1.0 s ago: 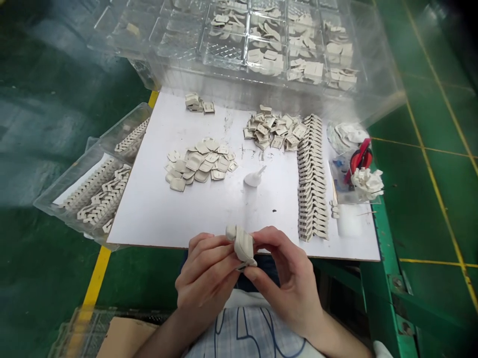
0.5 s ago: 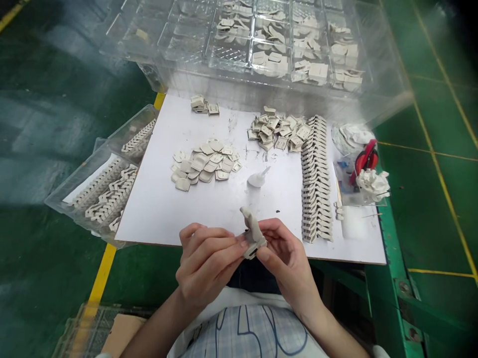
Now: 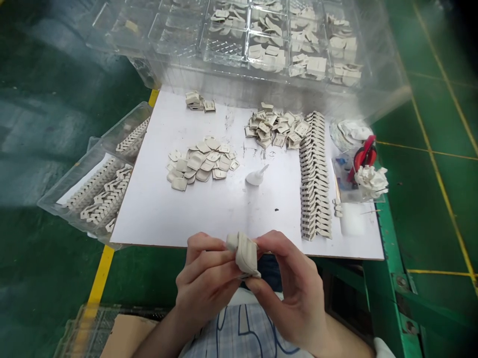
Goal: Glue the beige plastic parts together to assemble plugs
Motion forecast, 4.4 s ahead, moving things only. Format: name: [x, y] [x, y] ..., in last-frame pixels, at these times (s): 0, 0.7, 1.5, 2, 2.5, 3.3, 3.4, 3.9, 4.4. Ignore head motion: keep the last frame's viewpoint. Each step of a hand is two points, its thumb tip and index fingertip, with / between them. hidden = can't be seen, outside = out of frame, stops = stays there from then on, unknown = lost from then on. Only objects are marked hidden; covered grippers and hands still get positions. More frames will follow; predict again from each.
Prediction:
long jointed beige plastic assembly: [246, 255] [238, 248] [242, 241] [241, 245] [237, 272] [157, 218] [158, 217] stops
beige plastic plug body with knob: hidden hidden hidden hidden hidden hidden hidden [313, 235] [343, 274]
right hand: [246, 277]/[250, 249] [256, 225]/[243, 228] [257, 227]/[245, 227] [243, 259]/[239, 254] [241, 266]/[228, 249] [287, 228]/[279, 215] [303, 226]/[295, 215] [323, 240]/[318, 236] [338, 261]/[344, 261]

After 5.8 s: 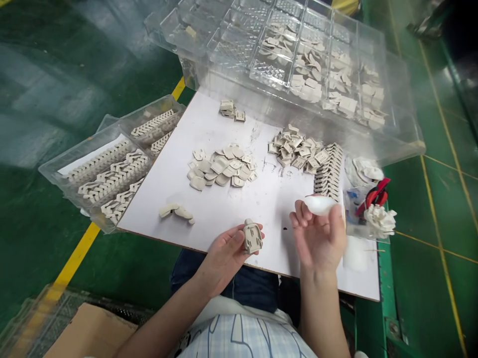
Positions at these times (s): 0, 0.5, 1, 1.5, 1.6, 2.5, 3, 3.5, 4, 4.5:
beige plastic plug body with knob: [252, 237] [255, 238] [254, 238] [255, 238] [255, 238] [254, 238] [254, 238] [254, 238] [252, 237] [231, 242]
white glue bottle with nozzle: [320, 205] [309, 231] [306, 231] [307, 231] [307, 231] [308, 235] [307, 241] [312, 239] [324, 219] [283, 190]
left hand: [247, 228]/[260, 229] [246, 228]/[261, 230] [246, 229]/[262, 232] [246, 228]/[263, 232] [246, 228]/[263, 231] [247, 227]/[261, 230] [247, 228]/[261, 230] [246, 227]/[261, 230] [244, 226]/[260, 230] [221, 236]/[239, 232]
right hand: [335, 205]/[313, 212] [315, 215]/[301, 237] [308, 215]/[299, 238] [309, 215]/[301, 240] [309, 214]/[301, 240] [309, 219]/[301, 242] [309, 224]/[302, 250] [315, 222]/[309, 248] [342, 210]/[313, 227] [279, 186]/[282, 180]

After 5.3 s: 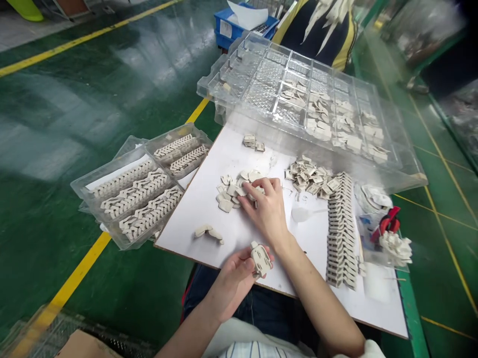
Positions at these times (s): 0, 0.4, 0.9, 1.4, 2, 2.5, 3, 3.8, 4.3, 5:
beige plastic plug body with knob: [261, 260] [259, 265] [294, 286] [289, 267] [293, 265] [290, 264] [289, 265] [290, 287] [291, 302] [311, 311]
rounded beige plastic cover plate: [247, 193] [292, 228] [297, 258] [304, 258] [308, 259] [306, 260] [304, 259] [307, 271] [310, 278] [322, 290]
thin metal needle: hidden hidden hidden [410, 273] [390, 266] [329, 256] [321, 260] [398, 278] stops
left hand: [254, 256]/[268, 250] [255, 268]/[267, 255] [291, 291]/[297, 275] [282, 258]/[292, 257] [285, 256]/[299, 258] stops
right hand: [241, 192]/[240, 184] [288, 231]/[288, 230] [315, 262]/[305, 268] [422, 251]/[422, 260] [428, 264]/[420, 276] [361, 245]/[353, 254] [362, 250]/[355, 264] [474, 269]/[465, 278] [339, 284]/[326, 285] [337, 289]/[306, 284]

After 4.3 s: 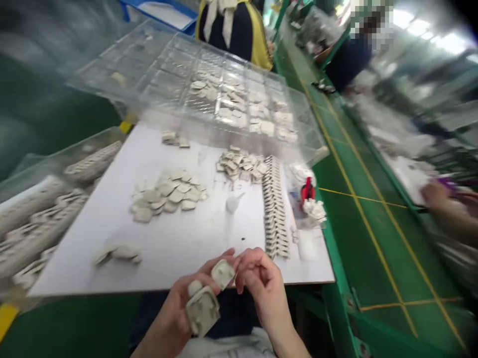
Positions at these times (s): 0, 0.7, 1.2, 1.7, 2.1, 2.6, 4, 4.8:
beige plastic plug body with knob: [202, 309] [201, 316] [204, 272] [205, 273] [209, 273] [214, 262] [213, 264] [214, 269]
rounded beige plastic cover plate: [223, 273] [228, 283] [224, 268] [212, 271] [214, 272] [218, 260] [214, 265] [214, 270]
left hand: [194, 299]/[211, 291] [190, 316]/[219, 304] [206, 277]/[212, 259] [206, 279]/[212, 261] [211, 276]/[213, 258] [210, 270]/[217, 252] [212, 268]/[220, 264] [210, 271]/[214, 283]
right hand: [243, 271]/[240, 274] [236, 278]/[218, 281] [222, 276]/[219, 258] [213, 282]/[210, 262] [212, 282]/[211, 261] [215, 273]/[217, 253] [217, 267]/[214, 258] [215, 271]/[216, 275]

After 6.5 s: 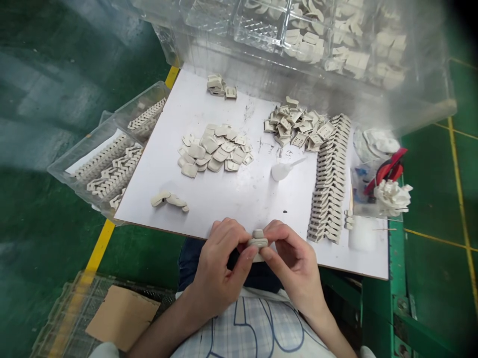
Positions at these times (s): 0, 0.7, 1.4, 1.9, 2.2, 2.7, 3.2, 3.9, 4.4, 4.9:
beige plastic plug body with knob: [258, 243] [255, 244] [255, 246] [253, 243] [254, 243] [259, 251] [258, 252] [249, 250] [247, 240] [232, 208]
rounded beige plastic cover plate: [258, 245] [255, 246] [254, 250] [254, 246] [256, 248] [259, 256] [258, 257] [246, 252] [247, 242] [233, 208]
left hand: [251, 243]/[251, 258] [246, 239]/[245, 259] [245, 233]/[248, 256] [252, 236]/[249, 256] [249, 238]/[250, 255] [248, 240]/[252, 264] [251, 249]/[252, 265] [238, 237]/[247, 253] [231, 247]/[257, 228] [223, 205]/[237, 199]
right hand: [261, 246]/[262, 247] [257, 248]/[258, 252] [258, 246]/[260, 253] [255, 248]/[256, 256] [256, 248]/[256, 255] [264, 248]/[265, 257] [264, 254]/[261, 247] [252, 275]/[258, 254] [261, 255]/[254, 245] [286, 123]/[287, 125]

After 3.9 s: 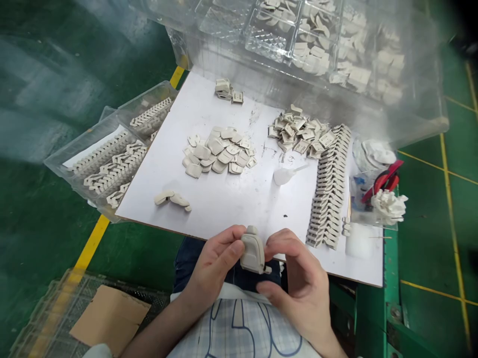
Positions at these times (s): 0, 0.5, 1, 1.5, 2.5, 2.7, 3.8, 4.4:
beige plastic plug body with knob: [253, 251] [251, 241] [236, 209] [237, 210] [255, 260] [248, 253] [234, 221] [235, 221]
white glue bottle with nozzle: [282, 176] [282, 176] [282, 176] [282, 176] [282, 176] [282, 176] [331, 185] [311, 208]
rounded beige plastic cover plate: [250, 253] [252, 243] [237, 209] [238, 211] [256, 262] [248, 256] [234, 221] [235, 221]
small slotted beige plastic piece: hidden hidden [296, 130] [338, 134] [279, 227] [262, 235] [256, 212] [257, 213]
left hand: [244, 237]/[250, 254] [237, 247]/[261, 230] [228, 205]/[241, 201] [233, 214]/[242, 205] [260, 274]/[270, 249] [238, 254]/[261, 253] [224, 212]/[247, 215] [223, 213]/[249, 217]
right hand: [256, 276]/[262, 255] [266, 256]/[258, 246] [291, 129]/[292, 131] [328, 147]/[331, 148] [281, 221]/[274, 221] [266, 227]/[261, 230] [352, 175]/[322, 195] [305, 188]/[300, 215]

